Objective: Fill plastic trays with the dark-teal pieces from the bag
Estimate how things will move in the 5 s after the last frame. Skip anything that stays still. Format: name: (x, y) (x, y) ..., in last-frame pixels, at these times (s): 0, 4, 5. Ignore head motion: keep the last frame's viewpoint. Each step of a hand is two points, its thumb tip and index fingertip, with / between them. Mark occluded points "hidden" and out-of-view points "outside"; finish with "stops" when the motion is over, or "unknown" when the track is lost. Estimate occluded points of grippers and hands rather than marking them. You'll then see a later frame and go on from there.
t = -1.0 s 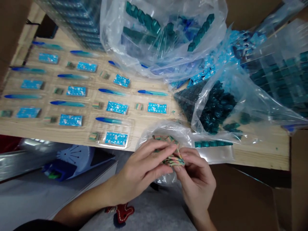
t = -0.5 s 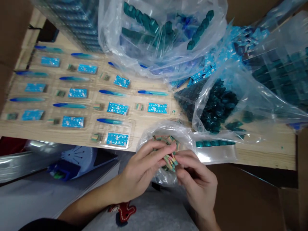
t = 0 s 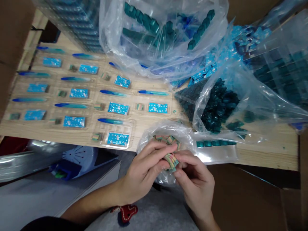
small stack of tan-green pieces: (171, 161) (41, 63) (41, 63)
left hand: (166, 163)/(182, 143) outside (152, 146)/(160, 144)
right hand: (172, 169)/(173, 157) (174, 144)/(165, 140) (159, 153)/(152, 151)

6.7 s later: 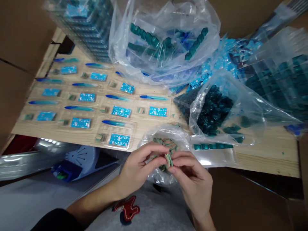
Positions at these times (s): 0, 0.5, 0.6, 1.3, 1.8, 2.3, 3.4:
small stack of tan-green pieces: (169, 160) (164, 158) (168, 165) (169, 155) (146, 143) (162, 155) (170, 156)
left hand: (167, 159)/(170, 155) (161, 157)/(161, 155) (165, 163)/(166, 162) (163, 154)/(163, 153) (143, 143)/(141, 141) (158, 156)/(164, 153) (163, 157)/(176, 145)
right hand: (168, 165)/(171, 163) (175, 158)/(180, 149) (174, 157)/(175, 156) (178, 158)/(175, 153) (160, 148)/(154, 144) (171, 153)/(165, 151) (169, 163)/(167, 157)

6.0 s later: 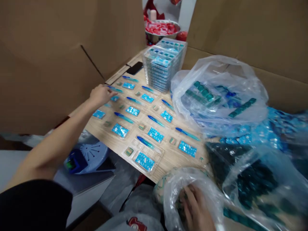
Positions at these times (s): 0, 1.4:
left hand: (118, 96)/(115, 97) outside/(235, 225)
right hand: (186, 198)/(179, 184) outside/(221, 214)

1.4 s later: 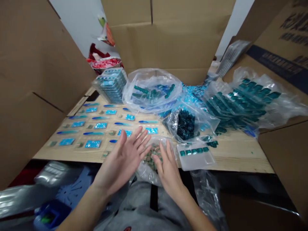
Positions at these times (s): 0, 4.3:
left hand: (131, 129)/(152, 129) (307, 228)/(306, 218)
right hand: (149, 158)/(156, 136) (252, 196)/(239, 184)

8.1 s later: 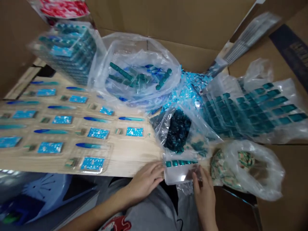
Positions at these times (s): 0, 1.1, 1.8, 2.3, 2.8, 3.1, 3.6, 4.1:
clear strip tray of dark-teal squares: (121, 71) (121, 71) (121, 65) (100, 103) (121, 150) (119, 150) (127, 128) (131, 122)
left hand: (160, 178)/(165, 170) (126, 89)/(124, 83) (116, 75)/(121, 77) (68, 111)/(64, 112) (89, 156)/(99, 151) (88, 154)/(98, 150) (105, 130)/(108, 122) (114, 124)/(118, 118)
right hand: (194, 174)/(196, 165) (148, 163)/(138, 166) (130, 156)/(126, 170) (134, 135)/(136, 125) (141, 151)/(146, 148) (138, 148)/(142, 146) (140, 128)/(146, 121) (141, 127)/(142, 121)

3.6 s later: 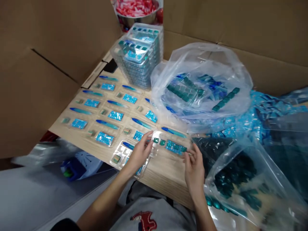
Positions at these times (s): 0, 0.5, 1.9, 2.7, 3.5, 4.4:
clear strip tray of dark-teal squares: (169, 146) (173, 138) (175, 141) (173, 139) stops
clear strip tray of dark-teal squares: (179, 94) (179, 94) (183, 94) (186, 105) (169, 110) (133, 156)
left hand: (151, 142)/(153, 133) (158, 136)/(162, 131) (185, 103)/(188, 102) (188, 108)/(185, 109) (138, 98)/(137, 104) (120, 146)/(119, 144)
right hand: (186, 153)/(190, 144) (183, 148)/(184, 139) (178, 156)/(175, 146) (182, 111)/(181, 106) (199, 127)/(200, 114) (146, 161)/(146, 152)

